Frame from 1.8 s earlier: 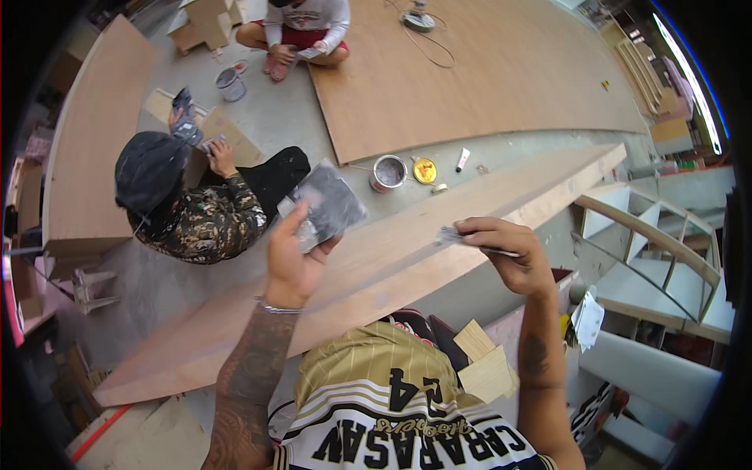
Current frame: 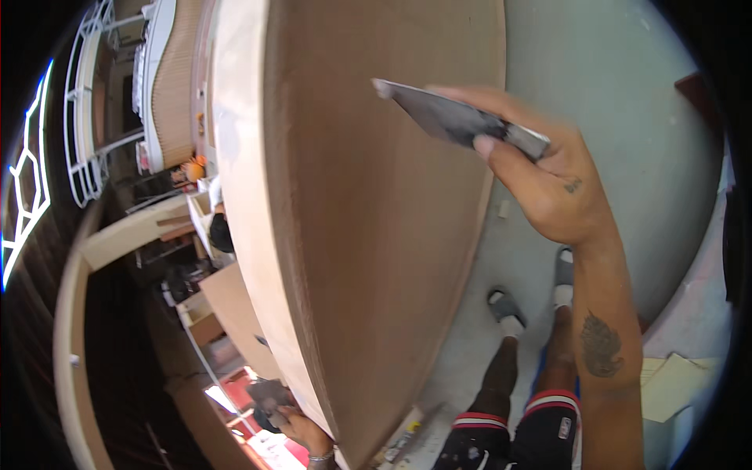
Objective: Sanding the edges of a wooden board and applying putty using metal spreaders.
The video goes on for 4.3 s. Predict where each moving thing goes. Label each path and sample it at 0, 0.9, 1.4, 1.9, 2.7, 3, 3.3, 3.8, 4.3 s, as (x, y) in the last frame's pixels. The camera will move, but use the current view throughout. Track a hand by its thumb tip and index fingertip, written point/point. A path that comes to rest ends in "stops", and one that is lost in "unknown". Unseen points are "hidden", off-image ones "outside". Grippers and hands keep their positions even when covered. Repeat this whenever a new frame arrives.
dark metal putty spreader: (270, 399) (261, 400) (259, 410) (259, 405) (258, 399) (258, 397) (255, 390) (281, 391) (308, 371)
gray metal putty spreader: (456, 119) (313, 149) outside (307, 178) (283, 170) (306, 236) (334, 276) (544, 235) (275, 248)
right hand: (493, 146)/(446, 101) (317, 158)/(293, 115) (337, 58)/(315, 47) (294, 210)/(290, 198) (305, 154)/(299, 132) (311, 271)/(288, 237) (364, 282)/(324, 248) (554, 257)/(556, 217) (268, 268)/(274, 228)

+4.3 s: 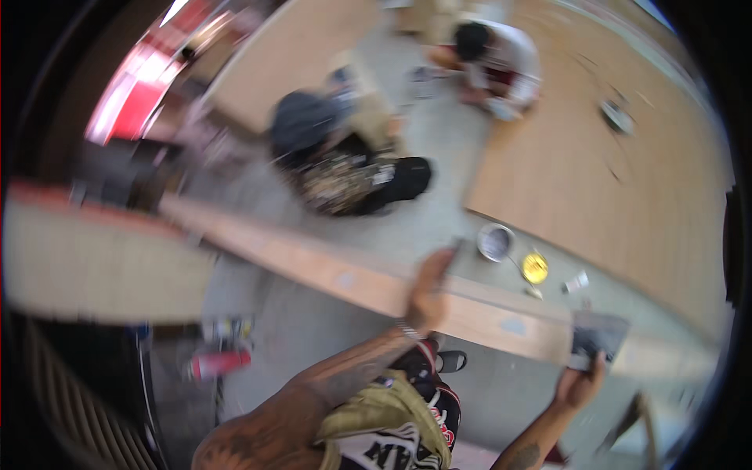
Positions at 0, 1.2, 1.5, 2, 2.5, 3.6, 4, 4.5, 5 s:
dark metal putty spreader: (450, 261) (479, 288) (511, 326) (537, 359) (531, 359) (488, 422) (489, 418) (587, 416) (601, 425)
gray metal putty spreader: (597, 338) (564, 306) (585, 319) (579, 357) (581, 364) (533, 424) (518, 452) (578, 457) (592, 450)
left hand: (439, 278)/(441, 253) (461, 296)/(474, 280) (495, 330)/(510, 311) (531, 370)/(533, 349) (509, 365)/(520, 347) (481, 430)/(496, 404) (473, 418)/(496, 409) (579, 426)/(587, 399) (600, 437)/(598, 419)
right hand: (598, 356)/(600, 330) (572, 318)/(568, 290) (583, 329)/(587, 304) (574, 358)/(583, 343) (579, 362)/(586, 346) (545, 434)/(553, 403) outside/(505, 468) (576, 469)/(588, 444) (588, 460)/(598, 440)

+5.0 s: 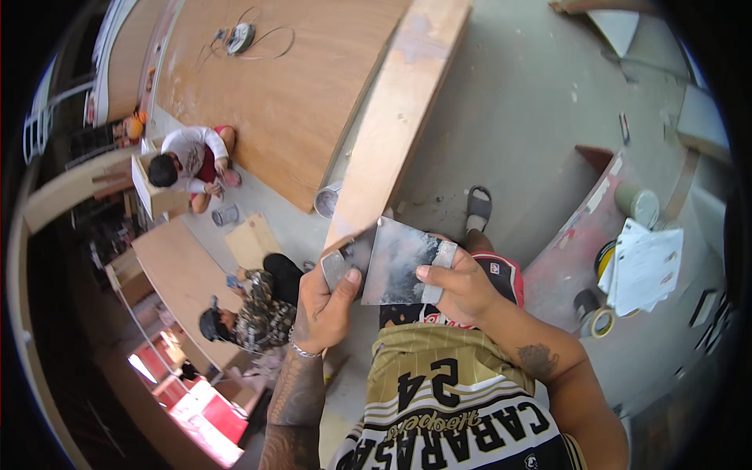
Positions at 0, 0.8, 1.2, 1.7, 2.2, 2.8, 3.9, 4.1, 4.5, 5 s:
dark metal putty spreader: (351, 260) hidden hidden hidden hidden hidden (342, 279) (309, 288) (323, 180) (513, 34)
gray metal putty spreader: (405, 263) (430, 151) (425, 128) (401, 142) (397, 135) (414, 130) (342, 267) (327, 260) (484, 147) outside
left hand: (352, 276)/(352, 255) (260, 267)/(262, 261) (264, 267)/(268, 265) (270, 262)/(275, 263) (271, 259)/(274, 259) (273, 268)/(269, 260) (326, 288)/(338, 266) (293, 298)/(301, 272) (313, 214)/(303, 183) (525, 41)/(521, 39)
right hand: (419, 273)/(404, 241) (437, 164)/(433, 140) (426, 134)/(425, 116) (402, 167)/(399, 145) (398, 161)/(393, 139) (413, 147)/(414, 127) (377, 296)/(333, 293) (375, 293)/(327, 291) (520, 151)/(487, 104) outside

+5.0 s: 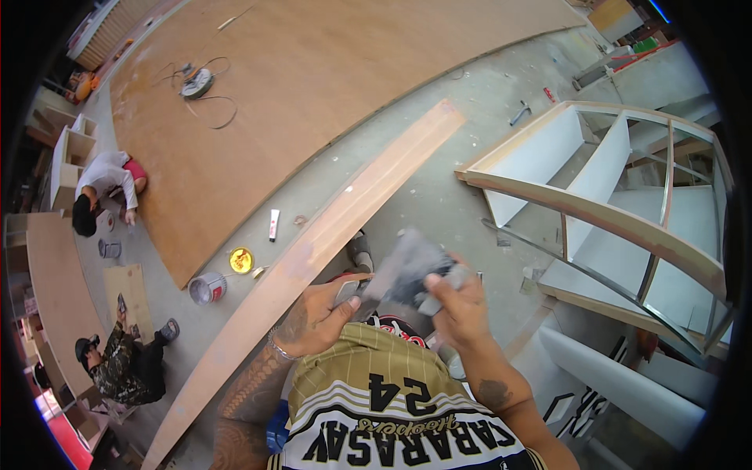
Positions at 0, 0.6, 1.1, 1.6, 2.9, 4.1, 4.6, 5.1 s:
dark metal putty spreader: (351, 290) (421, 148) (345, 131) (351, 136) (369, 78) (199, 42) (145, 101) (170, 206)
gray metal putty spreader: (416, 271) (483, 150) (479, 120) (466, 128) (405, 24) (190, 45) (153, 119) (110, 161)
left hand: (353, 305)/(358, 290) (407, 133)/(412, 134) (345, 127)/(331, 131) (359, 131)/(337, 142) (360, 86)/(356, 83) (221, 30)/(201, 37) (166, 88)/(149, 95) (172, 213)/(165, 207)
right hand: (428, 279)/(426, 252) (505, 186)/(483, 154) (493, 130)/(474, 114) (480, 138)/(458, 118) (421, 25)/(396, 20) (193, 39)/(194, 39) (160, 116)/(162, 105) (104, 158)/(106, 163)

